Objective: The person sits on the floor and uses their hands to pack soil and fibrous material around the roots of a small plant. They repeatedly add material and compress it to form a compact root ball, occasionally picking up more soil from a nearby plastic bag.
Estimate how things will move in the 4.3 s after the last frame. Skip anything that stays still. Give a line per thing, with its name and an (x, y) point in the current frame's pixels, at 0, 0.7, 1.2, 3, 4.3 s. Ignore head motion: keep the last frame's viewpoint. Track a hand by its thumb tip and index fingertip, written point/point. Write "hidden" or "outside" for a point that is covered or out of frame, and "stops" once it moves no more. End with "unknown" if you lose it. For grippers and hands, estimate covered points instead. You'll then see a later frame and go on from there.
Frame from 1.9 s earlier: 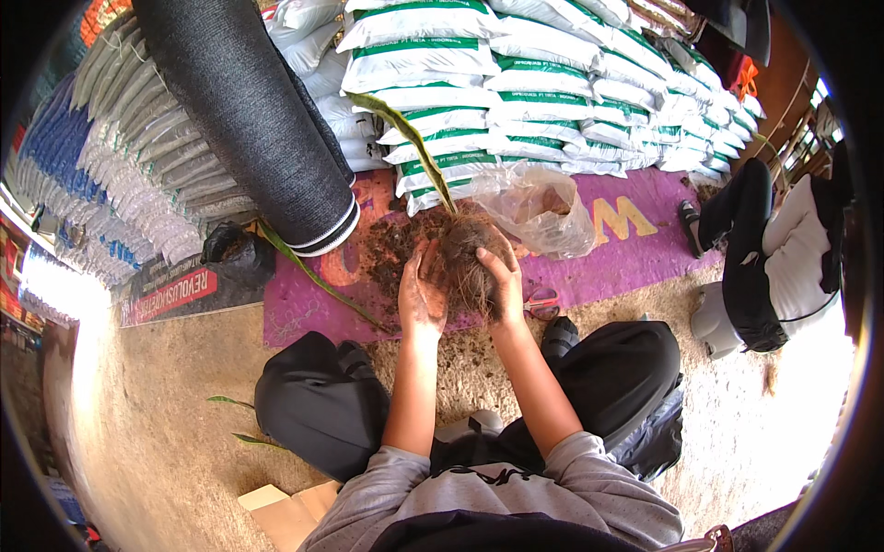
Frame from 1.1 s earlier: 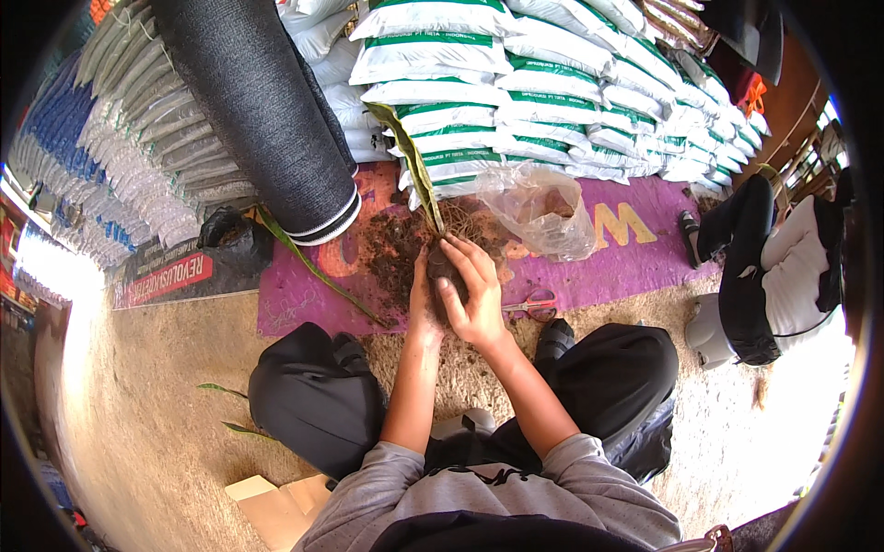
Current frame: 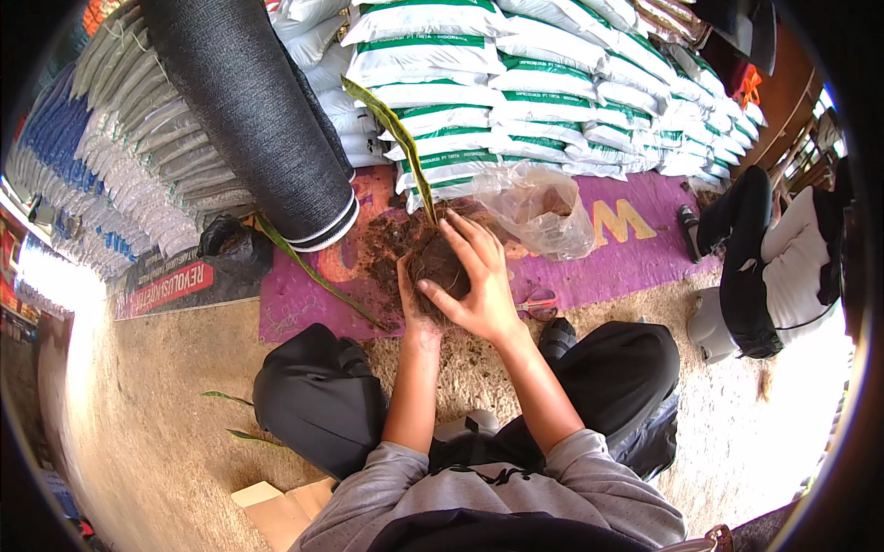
right hand: (429, 284)/(448, 223) (418, 297)/(426, 234) (456, 267)/(457, 225) (428, 286)/(448, 241) (434, 291)/(458, 243)

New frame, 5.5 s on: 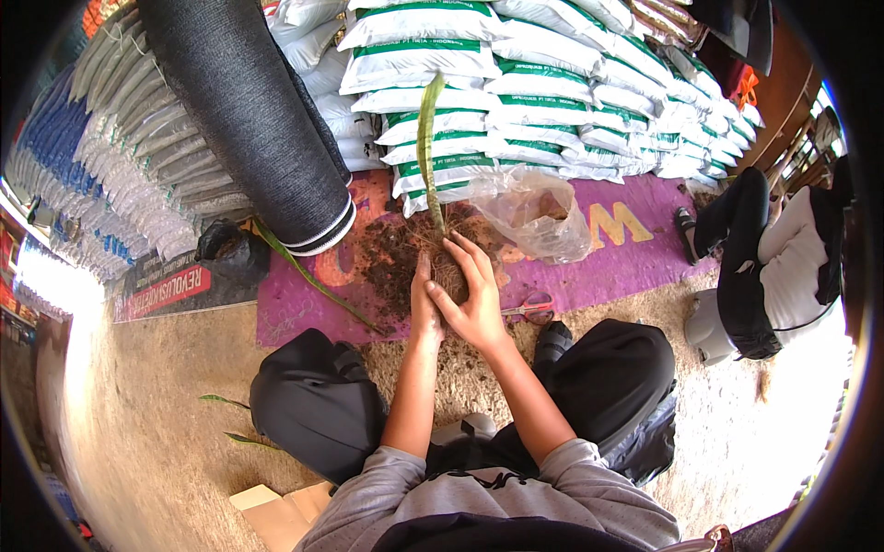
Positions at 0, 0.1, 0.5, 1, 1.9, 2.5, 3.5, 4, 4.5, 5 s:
snake plant with fibrous soil root ball: (446, 275) (443, 272) (460, 265) (455, 275) (451, 273) (438, 285) (399, 298) (381, 299) (372, 310) (368, 310)
left hand: (415, 259)/(442, 247) (409, 260)/(439, 248) (412, 253)/(434, 238) (422, 260)/(444, 248) (421, 262)/(445, 250) (411, 264)/(429, 262) (375, 284)/(389, 277) (358, 288)/(374, 276) (346, 297)/(363, 286) (342, 297)/(361, 287)
right hand: (431, 286)/(453, 242) (432, 286)/(458, 240) (453, 276)/(476, 233) (449, 285)/(467, 245) (444, 282)/(462, 244) (446, 275)/(447, 250) (474, 263)/(485, 244) (456, 222)/(460, 216) (416, 292)/(407, 267) (435, 263)/(432, 248)

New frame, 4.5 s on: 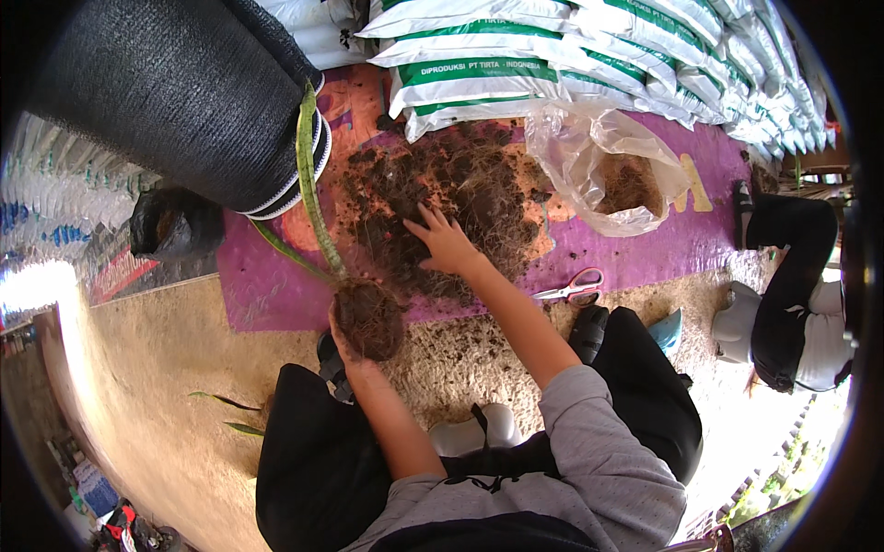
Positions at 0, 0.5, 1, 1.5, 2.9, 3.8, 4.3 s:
snake plant with fibrous soil root ball: (369, 319) (363, 321) (364, 321) (371, 318) (379, 310) (387, 305) (397, 312)
handful of dark soil: hidden hidden hidden hidden (491, 166) (473, 160) (523, 145)
left hand: (328, 305)/(352, 278) (323, 307)/(348, 280) (326, 303)/(353, 281) (331, 299)/(360, 276) (341, 294)/(365, 271) (349, 293)/(373, 269) (348, 296)/(372, 272)
right hand: (425, 255)/(412, 219) (452, 213)/(449, 192) (384, 254)/(370, 241) (424, 190)/(434, 186) (484, 164)/(491, 155) (458, 160)/(457, 148) (512, 165)/(510, 130)

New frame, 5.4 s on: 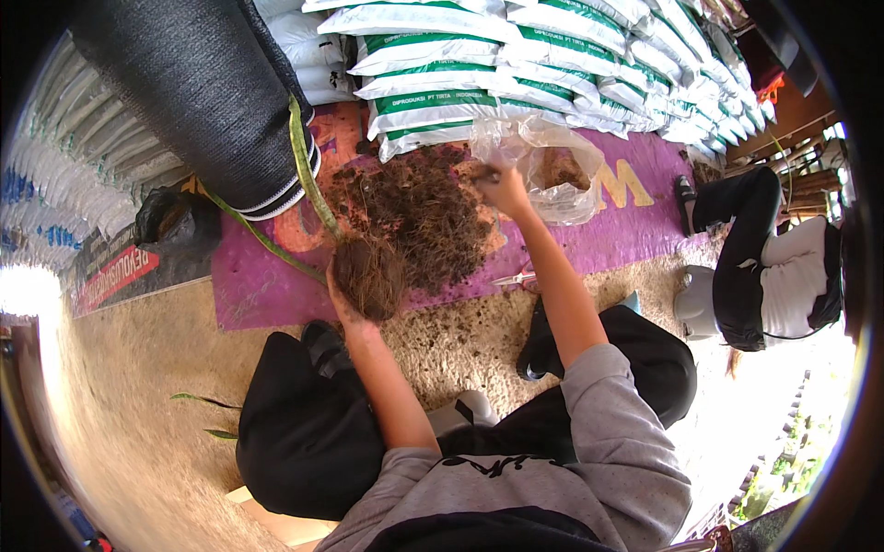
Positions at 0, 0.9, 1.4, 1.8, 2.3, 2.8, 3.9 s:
snake plant with fibrous soil root ball: (369, 275) (385, 272) (386, 271) (384, 271) (398, 271) (402, 268) (443, 266)
handful of dark soil: (485, 174) (463, 240) (492, 225) (513, 220) (489, 228) (478, 233) (486, 216)
left hand: (329, 262)/(350, 241) (350, 259)/(368, 239) (348, 256)/(369, 237) (345, 257)/(366, 238) (362, 257)/(380, 241) (367, 253)/(384, 239) (391, 250)/(397, 232)
right hand: (477, 183)/(477, 166) (457, 245)/(466, 233) (480, 226)/(484, 218) (504, 218)/(508, 213) (488, 240)/(495, 214) (483, 235)/(483, 222) (475, 231)/(461, 206)

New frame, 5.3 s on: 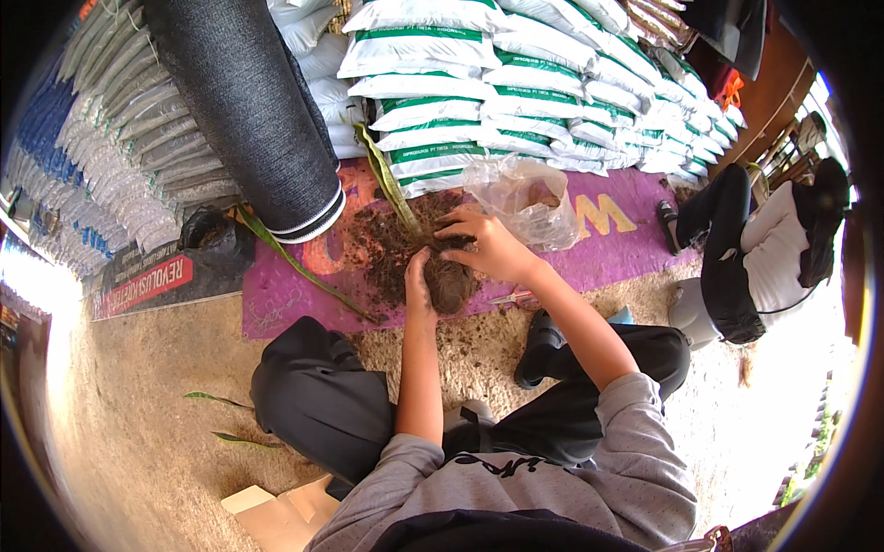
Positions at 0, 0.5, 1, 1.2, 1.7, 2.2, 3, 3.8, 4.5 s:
snake plant with fibrous soil root ball: (447, 276) (444, 273) (443, 273) (441, 272) (441, 275) (436, 274) (446, 269) (441, 275) (426, 274)
handful of dark soil: (454, 241) (454, 247) (463, 244) (480, 228) (471, 244) hidden hidden hidden hidden
left hand: (418, 249)/(433, 243) (409, 248)/(429, 238) (403, 249)/(426, 236) (400, 249)/(424, 237) (400, 250)/(424, 239) (411, 252)/(421, 233) (414, 246)/(441, 234) (400, 261)/(414, 254) (391, 256)/(404, 248)
right hand: (449, 252)/(445, 232) (456, 256)/(446, 242) (453, 256)/(448, 232) (462, 242)/(458, 221) (456, 256)/(453, 237) (412, 282)/(414, 225) (469, 231)/(450, 214) (443, 285)/(439, 235) (487, 194)/(483, 186)

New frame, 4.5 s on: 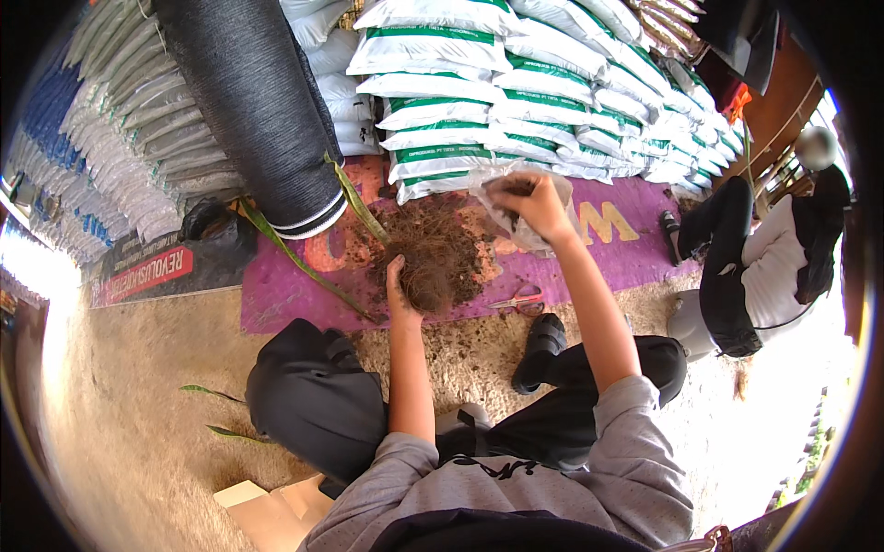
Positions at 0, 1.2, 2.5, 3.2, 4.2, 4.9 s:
snake plant with fibrous soil root ball: (430, 276) (445, 275) (459, 259) (444, 264) (401, 288) (405, 283)
left hand: (395, 256)/(409, 249) (422, 258)/(431, 255) (429, 234)/(433, 232) (425, 246)/(433, 238) (366, 280)/(387, 260) (366, 266)/(392, 249)
right hand: (495, 200)/(491, 191) (448, 238)/(449, 239) (469, 248)/(473, 225) (447, 270)/(458, 220) (393, 303)/(400, 258) (406, 315)/(420, 254)

